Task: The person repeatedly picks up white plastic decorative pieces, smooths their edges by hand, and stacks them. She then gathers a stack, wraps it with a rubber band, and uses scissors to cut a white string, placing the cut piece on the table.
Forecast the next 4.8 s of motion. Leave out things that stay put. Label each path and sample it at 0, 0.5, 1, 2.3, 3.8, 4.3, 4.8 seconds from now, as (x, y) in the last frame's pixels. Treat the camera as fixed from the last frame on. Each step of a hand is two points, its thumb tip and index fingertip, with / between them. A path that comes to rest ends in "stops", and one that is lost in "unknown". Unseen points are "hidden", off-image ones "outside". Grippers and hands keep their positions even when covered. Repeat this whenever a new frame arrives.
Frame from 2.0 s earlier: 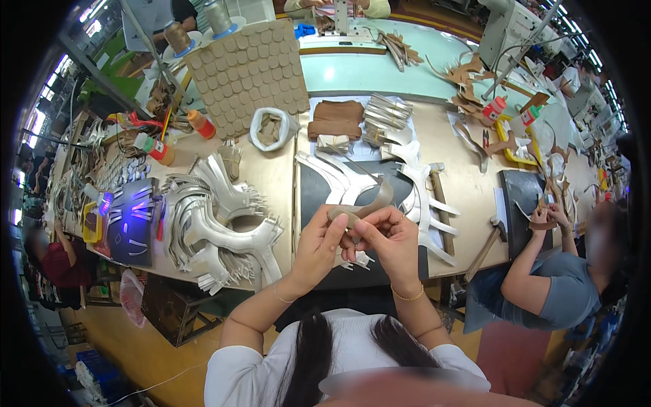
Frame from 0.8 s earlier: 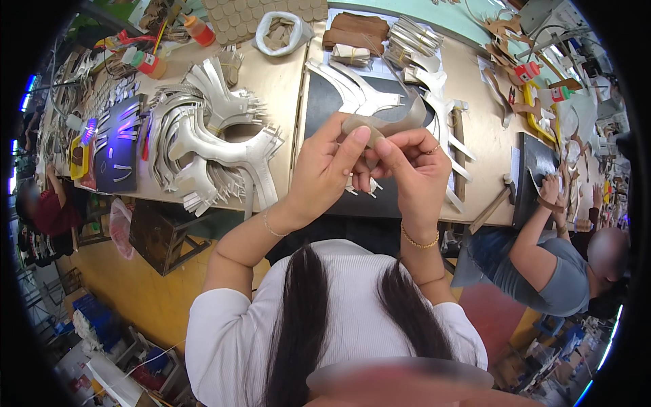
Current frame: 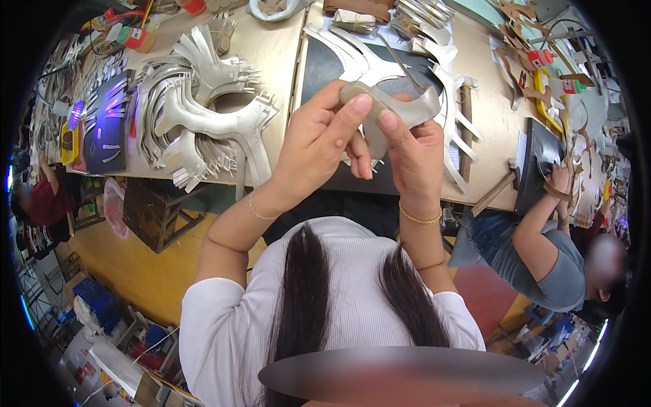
white branched shoe-upper piece: (405, 110) (409, 115) (409, 116) (410, 117) (368, 91) stops
tan oval pad: (366, 103) (370, 104) (370, 102) (371, 104) (336, 146) hidden hidden
tan oval pad: hidden hidden hidden hidden outside (382, 108) (431, 130)
left hand: (360, 96)/(373, 106) (364, 97)/(374, 111) (365, 97)/(375, 113) (365, 98)/(370, 105) outside (372, 116)/(389, 95) (425, 112)/(429, 109)
right hand: (383, 115)/(381, 104) (382, 116)/(389, 109) (381, 114)/(390, 112) (384, 113)/(389, 111) (373, 105)/(382, 96) (376, 126)/(392, 117) (436, 139)/(436, 134)

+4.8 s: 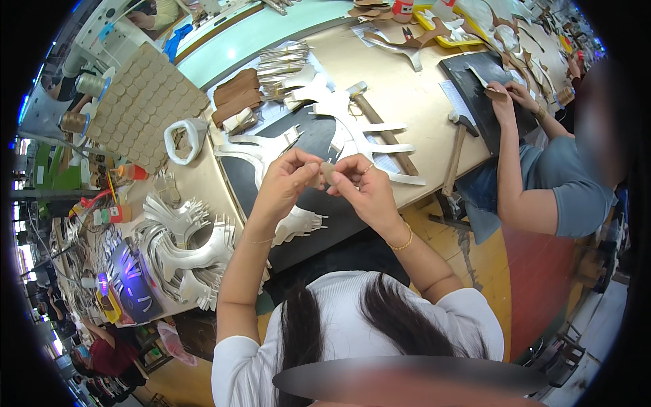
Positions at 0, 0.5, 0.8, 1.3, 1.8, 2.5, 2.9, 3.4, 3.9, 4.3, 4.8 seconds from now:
white branched shoe-upper piece: (336, 107) (335, 101) (343, 131) (302, 197) (286, 192) (276, 201) (275, 202) (280, 205) (286, 197) (289, 196) (267, 186)
tan oval pad: (328, 172) (370, 163) (362, 163) (321, 189) (272, 206) (263, 214) (259, 214) (251, 206) (257, 202) (257, 203) (275, 234)
left hand: (312, 163)/(317, 156) (334, 121)/(321, 103) (328, 132)/(320, 122) (299, 206)/(305, 185) (271, 218)/(272, 191) (265, 233)/(268, 204) (251, 220)/(266, 206) (238, 204)/(259, 205) (245, 204)/(264, 198) (248, 208)/(263, 203) (158, 248)/(170, 217)
right hand: (334, 177)/(335, 171) (372, 171)/(374, 164) (368, 173)/(369, 166) (333, 199)/(332, 188) (287, 214)/(290, 201) (274, 215)/(278, 205) (273, 218)/(278, 208) (293, 232)/(303, 216) (271, 208)/(274, 204) (271, 210)/(276, 204) (277, 228)/(282, 211)

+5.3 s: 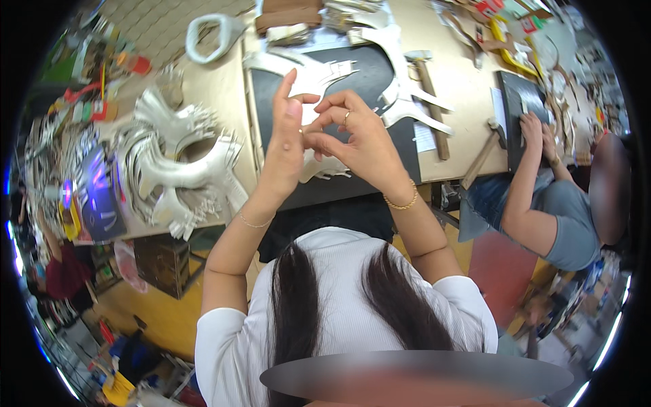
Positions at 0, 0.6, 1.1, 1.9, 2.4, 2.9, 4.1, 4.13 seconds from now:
white branched shoe-upper piece: (400, 66) (385, 64) (369, 95) (391, 108) (368, 79) (373, 103) (356, 123) (356, 123)
tan oval pad: hidden (401, 116) (404, 116) (482, 120) (424, 132) (335, 120) (324, 121) (322, 120)
left hand: (284, 97)/(296, 74) (365, 41)/(363, 30) (330, 90)/(330, 83) (331, 114)/(338, 104) (319, 100)/(322, 82) (330, 137)/(332, 108) (310, 123)/(327, 124) (308, 121)/(325, 123)
right hand: (319, 137)/(321, 116) (415, 124)/(412, 117) (426, 131)/(425, 121) (498, 139)/(489, 129) (439, 142)/(437, 131) (354, 129)/(356, 120) (353, 141)/(366, 128) (357, 144)/(371, 131)

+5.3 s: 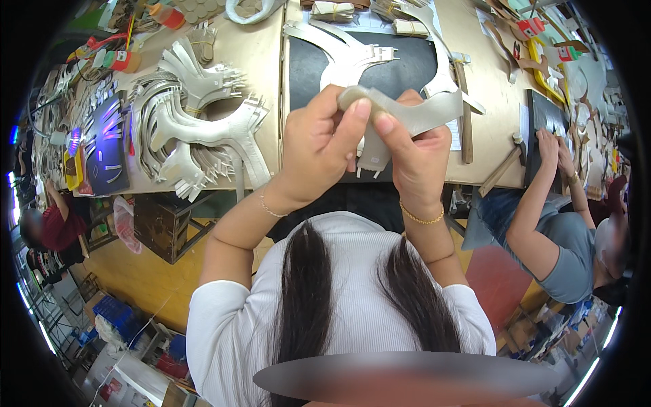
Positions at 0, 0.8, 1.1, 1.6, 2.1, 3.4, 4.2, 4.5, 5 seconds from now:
white branched shoe-upper piece: (412, 115) (342, 92) (342, 92) (342, 92) (342, 92) hidden hidden hidden hidden
white branched shoe-upper piece: (441, 56) (441, 56) (441, 56) (441, 56) (426, 53) (422, 88) (429, 86) (432, 97) (429, 98)
tan oval pad: (361, 102) (333, 151) (333, 151) hidden hidden hidden hidden hidden hidden
tan oval pad: hidden hidden hidden hidden hidden (384, 88) (403, 97) (398, 102) (394, 98)
left hand: (360, 105)/(366, 112) (238, 11)/(242, 2) (232, 9)/(234, 4) (384, 77)/(382, 77) (403, 14)/(402, 9) (371, 100)/(380, 86) (389, 102)/(399, 81) (390, 110)/(401, 85) (398, 119)/(406, 97)
right hand: (374, 118)/(375, 113) (360, 132)/(378, 117) (380, 120)/(391, 114) (396, 84)/(402, 76) (458, 132)/(457, 121) (405, 111)/(401, 107) (422, 117)/(423, 111) (419, 115)/(419, 108) (418, 112)/(419, 109)

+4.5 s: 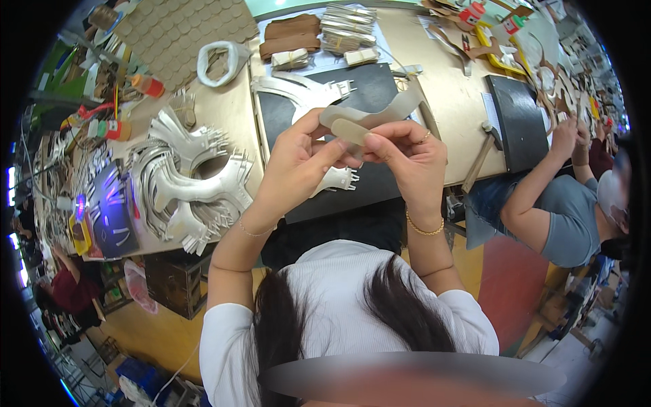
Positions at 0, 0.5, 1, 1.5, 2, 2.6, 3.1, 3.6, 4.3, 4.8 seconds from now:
white branched shoe-upper piece: (381, 117) (379, 119) (378, 119) (374, 129) (382, 131) (386, 130) (314, 129) (319, 129) hidden hidden
tan oval pad: (350, 131) (346, 128) (346, 128) (339, 129) (342, 136) (340, 137) (302, 185) hidden hidden hidden
stack of white shoe-upper pieces: (310, 102) (310, 102) (310, 102) (310, 102) (310, 102) (310, 102) (310, 102) (315, 133) (310, 141) (234, 171)
left hand: (345, 140)/(352, 116) (353, 145)/(357, 125) (345, 128)/(357, 129) (334, 125)/(348, 130) (332, 131)/(350, 136) (343, 143)/(346, 143) (264, 161)/(265, 150) (329, 132)/(293, 116) (326, 149)/(302, 125) (252, 178)/(219, 163)
right hand: (370, 137)/(370, 131) (368, 135)/(370, 132) (365, 135)/(369, 133) (391, 136)/(409, 129) (361, 145)/(354, 131) (354, 143)/(357, 138) (310, 183)/(324, 165) (339, 167)/(346, 150) (345, 151)/(344, 141) (324, 169)/(313, 137)

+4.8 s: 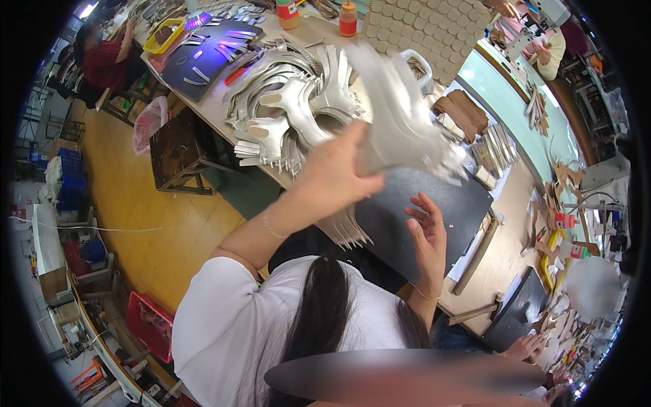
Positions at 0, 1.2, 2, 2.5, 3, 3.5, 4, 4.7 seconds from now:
stack of white shoe-upper pieces: (371, 158) (288, 113) (374, 131) (459, 197) (489, 219) (474, 221) (439, 215) (400, 197)
yellow rubber band: hidden hidden (507, 228) (492, 222) (486, 232) (473, 251) (505, 247) (487, 183)
left hand: (377, 176)/(364, 139) (295, 136)/(300, 137) (320, 132)/(331, 117) (394, 187)/(400, 166) (449, 212)/(462, 192) (459, 236)/(467, 225) (401, 220)/(423, 209) (385, 204)/(409, 206)
right hand: (408, 221)/(420, 194) (301, 152)/(322, 125) (389, 187)/(400, 164) (486, 219)/(487, 221) (482, 239)/(495, 236) (475, 248)/(485, 206) (454, 257)/(539, 214) (451, 241)/(476, 121)

